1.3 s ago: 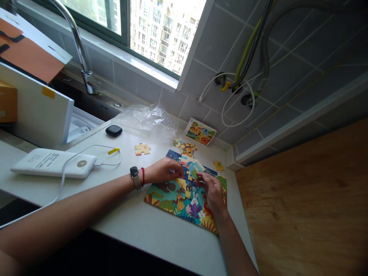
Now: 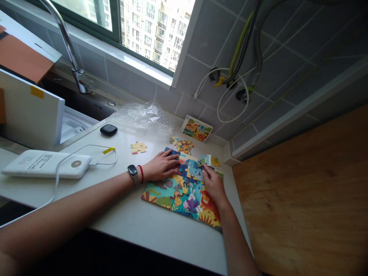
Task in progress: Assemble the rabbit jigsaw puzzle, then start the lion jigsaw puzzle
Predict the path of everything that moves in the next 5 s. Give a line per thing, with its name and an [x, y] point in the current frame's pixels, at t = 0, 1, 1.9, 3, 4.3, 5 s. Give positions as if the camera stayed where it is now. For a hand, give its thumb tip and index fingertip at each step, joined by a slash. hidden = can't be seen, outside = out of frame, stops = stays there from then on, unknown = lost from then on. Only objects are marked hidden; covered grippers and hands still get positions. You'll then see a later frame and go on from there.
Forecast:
pale blue and green puzzle piece: [205, 161] [189, 170] [189, 172] [186, 184] [188, 181] [186, 179]
left hand: [178, 171]/[181, 164] [180, 175]/[186, 161] [179, 177]/[185, 162] [179, 182]/[184, 174] [178, 165]/[178, 166] [176, 165]/[178, 165]
right hand: [202, 170]/[201, 162] [192, 175]/[196, 175] [197, 169]/[196, 171] [185, 185]/[183, 173] [191, 176]/[196, 178] [190, 176]/[194, 178]

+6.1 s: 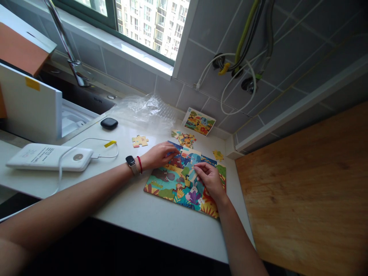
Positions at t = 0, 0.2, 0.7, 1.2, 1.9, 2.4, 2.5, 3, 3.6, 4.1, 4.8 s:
pale blue and green puzzle piece: [190, 172] [195, 167] [183, 189] [183, 189] [182, 180] [181, 174] [181, 174] hidden hidden hidden hidden
yellow puzzle piece: [219, 155] [219, 155] [219, 155] [219, 155] [218, 154] [220, 154] [220, 154] [187, 188] [186, 193] [184, 194] [188, 193]
left hand: [175, 154]/[180, 156] [174, 153]/[179, 154] [175, 151]/[177, 152] [182, 177]/[187, 169] [183, 187]/[185, 177] [183, 175]/[185, 169] [183, 174]/[185, 169] [183, 173]/[185, 170] [183, 175]/[186, 171] stops
right hand: [194, 167]/[195, 167] [200, 164]/[200, 163] [191, 170]/[193, 172] [199, 165]/[199, 168] [216, 157]/[220, 155] [221, 155]/[224, 152] [223, 154]/[224, 152] [190, 182]/[195, 184] [187, 189]/[186, 185] [184, 188]/[182, 184] [188, 186]/[188, 183]

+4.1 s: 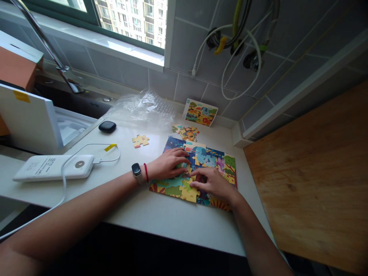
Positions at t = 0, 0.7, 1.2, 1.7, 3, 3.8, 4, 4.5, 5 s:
yellow puzzle piece: [189, 191] [193, 191] [229, 150] [235, 151] hidden [234, 151] stops
green and yellow puzzle piece: hidden hidden hidden hidden [202, 134] hidden hidden hidden [209, 139]
left hand: [189, 171]/[191, 166] [187, 172]/[191, 165] [187, 168]/[189, 164] [186, 165]/[188, 163] stops
right hand: [190, 184]/[188, 179] [194, 182]/[194, 178] [234, 149]/[237, 148] [240, 150]/[242, 150] [204, 129]/[208, 126] [189, 137]/[189, 129] [194, 136]/[195, 131] [199, 145]/[199, 143] [208, 142]/[208, 137]

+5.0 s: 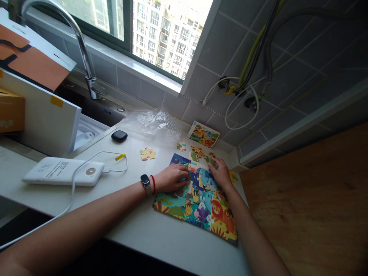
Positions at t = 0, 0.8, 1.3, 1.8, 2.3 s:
green and yellow puzzle piece: [210, 161] [213, 162] [192, 210] [192, 207] [192, 204]
left hand: [189, 183]/[190, 181] [189, 184]/[190, 182] [188, 185]/[191, 182] [188, 203]/[195, 183] [190, 192]/[194, 182]
right hand: [209, 163]/[209, 159] [210, 165]/[214, 160] [196, 221]/[191, 206] [192, 224]/[188, 213] [223, 177]/[219, 179]

